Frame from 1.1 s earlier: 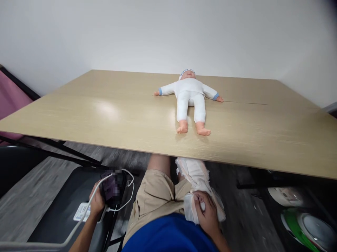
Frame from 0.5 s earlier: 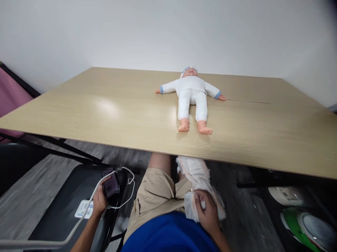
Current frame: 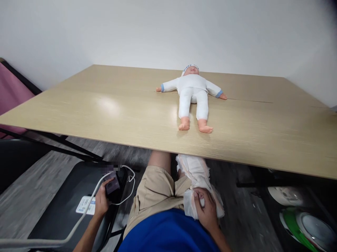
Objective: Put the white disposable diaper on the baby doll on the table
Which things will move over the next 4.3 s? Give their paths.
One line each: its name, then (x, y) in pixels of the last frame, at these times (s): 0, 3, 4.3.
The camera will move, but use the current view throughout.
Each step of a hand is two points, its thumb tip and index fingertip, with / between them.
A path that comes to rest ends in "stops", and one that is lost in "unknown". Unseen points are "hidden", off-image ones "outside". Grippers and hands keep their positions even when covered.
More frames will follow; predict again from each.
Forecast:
white disposable diaper: (198, 183) (188, 149) hidden
smartphone with white cable: (112, 182) (110, 163) (110, 163)
left hand: (103, 188)/(112, 181) (170, 142)/(176, 139) (211, 54)/(216, 45)
right hand: (196, 194)/(194, 191) (186, 146)/(182, 128) unknown

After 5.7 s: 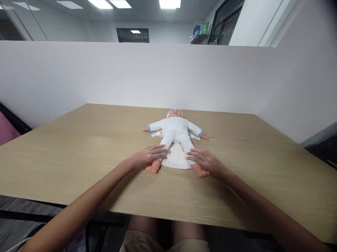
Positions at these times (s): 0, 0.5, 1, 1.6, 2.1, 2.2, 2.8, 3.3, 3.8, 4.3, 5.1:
white disposable diaper: (176, 155) (176, 155) (178, 141) (175, 137) (177, 144) (179, 147) (180, 145) (176, 144) (171, 147) (172, 147) (170, 144)
left hand: (150, 163)/(168, 159) (168, 168)/(169, 156) (167, 137)/(167, 138) (169, 127)/(167, 130) (167, 128)/(167, 127) (177, 131)/(176, 130) (191, 146)/(187, 135) (182, 145)/(181, 124) (156, 145)/(152, 145) (168, 134)/(163, 139) (171, 154)/(169, 158)
right hand: (199, 162)/(186, 160) (191, 168)/(185, 156) (189, 141)/(187, 142) (182, 128)/(181, 132) (196, 142)/(199, 144) (198, 146)/(202, 148) (193, 136)/(198, 143) (182, 142)/(180, 135) (167, 136)/(171, 136) (165, 139)/(171, 138) (175, 144)/(174, 144)

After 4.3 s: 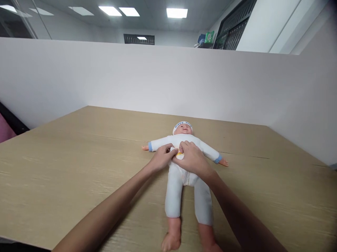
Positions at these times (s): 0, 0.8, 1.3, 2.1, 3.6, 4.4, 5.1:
baby doll in white outfit: (184, 144) (184, 144) (184, 144) (184, 144) (184, 144) (184, 144) (188, 152)
white disposable diaper: (184, 168) (183, 167) (188, 166) (188, 166) (188, 171) (189, 173) (193, 175)
left hand: (178, 149)/(171, 156) (184, 180)/(182, 185) (187, 182)/(177, 182) (184, 182)/(179, 180) (183, 178)/(175, 178) (173, 181)/(173, 171) (170, 155)/(163, 151)
right hand: (174, 155)/(181, 154) (189, 166)/(188, 166) (192, 183)/(195, 186) (191, 189)/(191, 183) (194, 181)/(197, 186) (213, 194)/(206, 181) (207, 154)/(206, 153)

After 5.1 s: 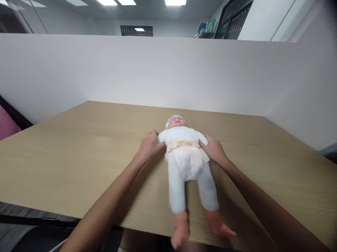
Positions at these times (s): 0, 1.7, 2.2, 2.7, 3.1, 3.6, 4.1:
baby doll in white outfit: (183, 140) outside outside outside stops
white disposable diaper: (187, 159) outside outside outside stops
right hand: (200, 141)/(200, 140) outside outside outside outside outside outside

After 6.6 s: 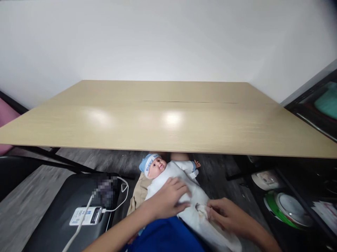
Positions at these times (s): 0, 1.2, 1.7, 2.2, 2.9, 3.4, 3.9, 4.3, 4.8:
baby doll in white outfit: (173, 185) (161, 189) (161, 190) (161, 189) (160, 189) (156, 191) (170, 195) (183, 161) (174, 131)
white disposable diaper: (206, 217) (191, 173) (184, 166) stops
left hand: (191, 211)/(190, 200) (201, 223)/(200, 200) (197, 218)/(194, 203) (196, 207)/(193, 202) (197, 211)/(199, 203) (183, 211)/(187, 206) unknown
right hand: (205, 209)/(212, 222) (199, 183)/(203, 183) (191, 157)/(191, 161) unknown

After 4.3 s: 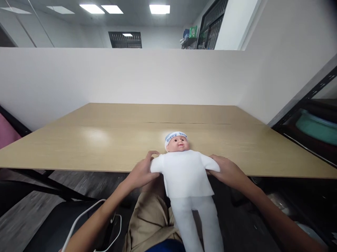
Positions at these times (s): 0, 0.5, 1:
baby doll in white outfit: (186, 183) (175, 150) (172, 125)
left hand: (158, 174)/(159, 156) (154, 143)/(149, 140) (156, 122)/(150, 118)
right hand: (207, 166)/(208, 167) (196, 144)/(196, 142) (188, 124)/(188, 121)

